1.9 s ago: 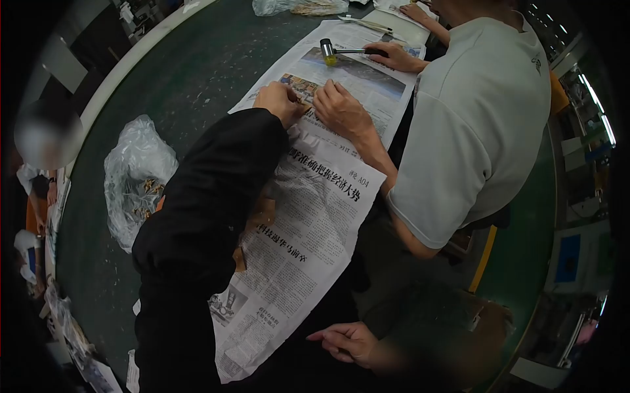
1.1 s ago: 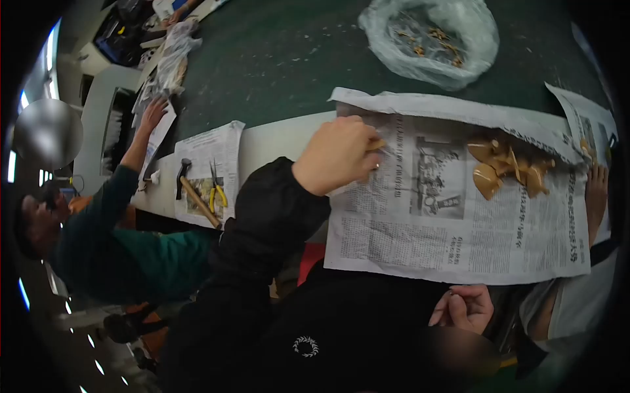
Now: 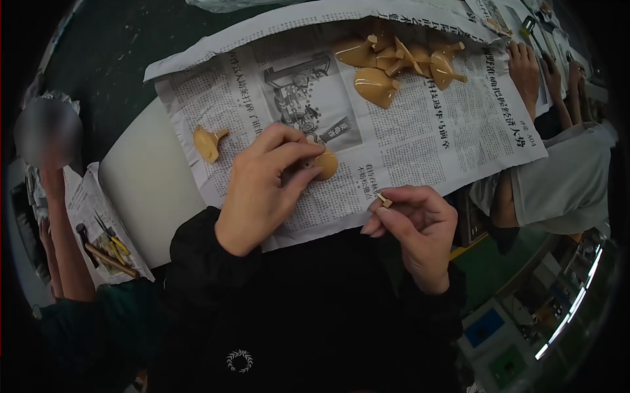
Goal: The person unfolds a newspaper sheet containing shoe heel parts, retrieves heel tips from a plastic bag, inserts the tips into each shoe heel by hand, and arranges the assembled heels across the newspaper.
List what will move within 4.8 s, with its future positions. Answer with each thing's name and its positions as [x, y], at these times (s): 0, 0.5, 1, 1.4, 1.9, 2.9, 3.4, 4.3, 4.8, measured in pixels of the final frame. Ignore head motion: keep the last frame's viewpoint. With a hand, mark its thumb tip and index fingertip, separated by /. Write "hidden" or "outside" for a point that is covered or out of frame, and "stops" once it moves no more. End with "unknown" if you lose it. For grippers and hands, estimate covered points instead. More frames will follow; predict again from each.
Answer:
glossy tan shoe heel: [323, 162] [329, 150] [331, 150] [330, 148] [331, 149] [332, 150] [331, 149] [543, 75] [536, 81]
small tan heel tip with pin: [385, 201] [349, 177] [336, 172] [335, 172] [334, 169] [334, 169] [336, 169] hidden hidden
left hand: [316, 174]/[320, 148] [329, 171]/[327, 155] [331, 165]/[323, 160] [331, 164]/[322, 160] [331, 168]/[325, 159] [333, 162]/[321, 163] [331, 166]/[325, 158] [538, 76]/[532, 61] [527, 70]/[527, 61]
right hand: [386, 211]/[384, 190] [344, 186]/[349, 167] [334, 181]/[342, 166] [333, 181]/[338, 160] [333, 176]/[345, 167] [332, 176]/[345, 177] [328, 176]/[346, 179] [370, 207]/[381, 183] [372, 203]/[380, 183]

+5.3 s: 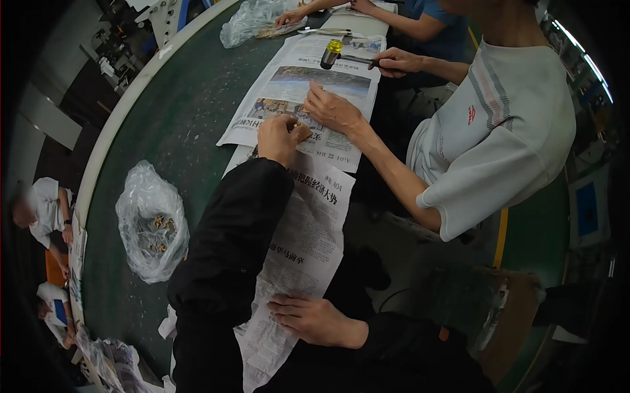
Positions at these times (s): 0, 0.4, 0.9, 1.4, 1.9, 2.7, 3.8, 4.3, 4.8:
glossy tan shoe heel: [300, 132] [302, 128] [293, 117] [283, 276] [274, 302] [287, 315] [297, 121] [252, 152] hidden
small tan heel tip with pin: hidden hidden hidden [265, 297] [251, 318] hidden hidden hidden hidden
left hand: [302, 129]/[295, 121] [298, 125]/[296, 120] [287, 115]/[284, 108] [268, 301]/[262, 286] [256, 323]/[245, 308] [307, 309]/[305, 297] [299, 124]/[287, 122] [132, 191]/[132, 188] [152, 223]/[153, 223]
right hand: [285, 326]/[277, 318] [286, 325]/[277, 316] [285, 327]/[280, 317] [297, 254]/[260, 256] [263, 287]/[247, 292] [283, 277]/[267, 293] [369, 282]/[338, 290] [317, 329]/[300, 328] [271, 347]/[264, 342]

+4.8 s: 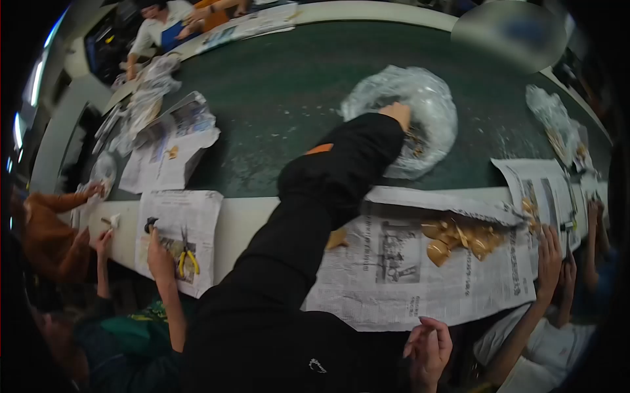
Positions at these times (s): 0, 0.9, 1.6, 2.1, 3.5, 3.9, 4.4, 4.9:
glossy tan shoe heel: [337, 239] [337, 239] [362, 258] [384, 281] [388, 280] [381, 276] [385, 278] [389, 279]
small tan heel tip with pin: hidden [413, 326] [418, 316] [401, 299] [391, 289] stops
left hand: [401, 119]/[398, 118] [405, 337]/[411, 327] [367, 257]/[369, 246] [379, 290]/[387, 278] [381, 291]/[388, 281] [377, 292]/[380, 285] stops
right hand: [431, 332]/[422, 320] [416, 327]/[414, 321] [416, 319]/[417, 314] [398, 304]/[407, 296] [388, 298]/[397, 287] [386, 304]/[392, 298] [383, 299]/[389, 297] [387, 293]/[394, 293]

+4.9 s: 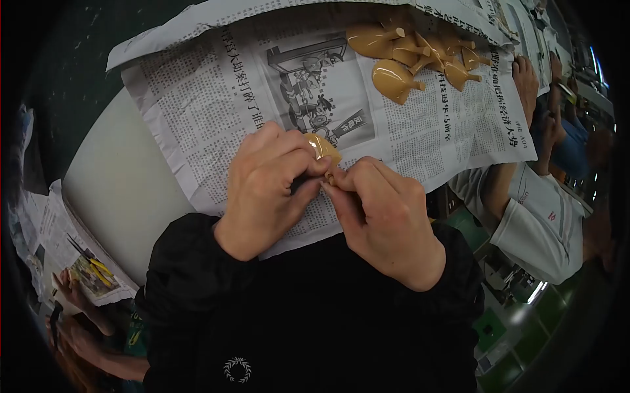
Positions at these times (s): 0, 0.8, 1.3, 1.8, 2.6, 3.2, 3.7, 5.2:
glossy tan shoe heel: [322, 150] [322, 152] [327, 170] [539, 28] [501, 24] [501, 24] [501, 24] hidden
glossy tan shoe heel: [394, 81] [394, 81] [394, 81] [394, 81] [394, 81] [349, 112] [349, 117] [349, 117]
glossy tan shoe heel: [370, 40] [370, 40] [370, 40] [370, 40] [382, 45] [328, 78] [314, 84] [314, 84]
glossy tan shoe heel: hidden hidden hidden hidden hidden [422, 29] [414, 23] [319, 55]
glossy tan shoe heel: hidden hidden hidden hidden hidden [429, 58] [429, 58] [407, 52]
glossy tan shoe heel: hidden hidden hidden hidden [433, 54] [433, 54] [433, 55] [386, 101]
small tan heel tip with pin: [330, 177] [331, 180] [318, 194] [537, 15] hidden hidden hidden hidden
left hand: [317, 176]/[314, 169] [320, 174]/[317, 168] [312, 193]/[319, 177] [534, 27]/[526, 14] [435, 64]/[435, 40] [342, 91]/[351, 72] [402, 19]/[407, 4] [404, 52]/[419, 41]
right hand: [330, 189]/[345, 188] [327, 190]/[345, 192] [355, 214]/[380, 185] [410, 232]/[426, 226] [454, 181]/[471, 167] [369, 138]/[375, 120] [453, 72]/[457, 65] [453, 75]/[471, 54]

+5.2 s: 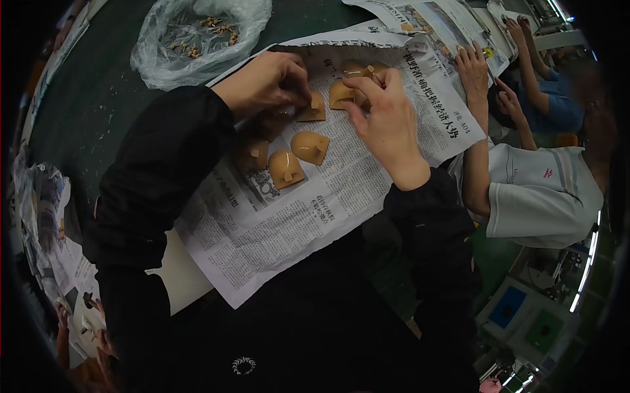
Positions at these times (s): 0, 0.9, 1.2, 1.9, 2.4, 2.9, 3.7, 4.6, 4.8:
newspaper sheet with folded edge: [315, 162] [315, 162] [315, 162] [315, 162] [315, 162] [310, 147] [308, 152] [301, 158] [301, 158]
glossy tan shoe heel: [252, 154] [252, 154] [252, 154] [252, 154] [252, 154] [252, 154] [252, 154] [246, 157] [245, 167]
glossy tan shoe heel: [311, 106] [292, 110] [285, 112] stops
glossy tan shoe heel: [343, 95] [326, 126] stops
glossy tan shoe heel: hidden [367, 96] [374, 106] [357, 123] stops
left hand: [303, 109]/[315, 93] [362, 75]/[380, 67] [338, 85]/[345, 78] [291, 67]/[328, 70] [225, 113]/[237, 86] [190, 125]/[187, 113] [176, 107]/[167, 92] [239, 176]/[243, 140] [256, 167]/[264, 132]
right hand: [351, 105]/[354, 81] [376, 111]/[381, 92] [384, 121]/[390, 112] [398, 118]/[411, 92] [375, 104]/[378, 62] [443, 211]/[429, 198] [387, 292]/[381, 281] [320, 193]/[319, 173] [324, 198]/[322, 180]

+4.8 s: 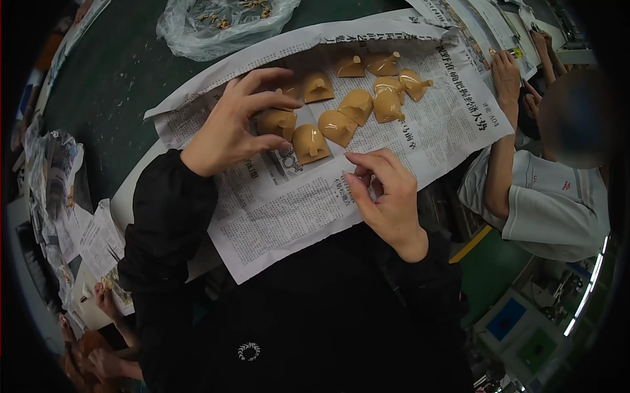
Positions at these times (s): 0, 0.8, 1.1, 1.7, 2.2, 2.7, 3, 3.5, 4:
glossy tan shoe heel: [286, 93] [270, 101] hidden hidden hidden hidden [262, 106] stops
glossy tan shoe heel: [317, 86] [317, 86] [310, 92] [300, 97] stops
glossy tan shoe heel: [350, 66] [350, 66] [350, 66] [351, 68] [345, 70] [340, 72] stops
left hand: [282, 138]/[294, 103] [297, 107]/[305, 80] [305, 97]/[310, 85] [333, 59]/[360, 59] [478, 161]/[484, 139] [367, 60]/[397, 55] [249, 54]/[285, 24] [223, 50]/[220, 45] [210, 83]/[213, 68]
right hand: [350, 177]/[350, 158] [346, 151]/[346, 125] [383, 153]/[387, 127] [414, 111]/[417, 85] [404, 82]/[420, 72] [440, 149]/[446, 134] [461, 185]/[466, 173] [441, 187]/[447, 171] [384, 235]/[383, 223]

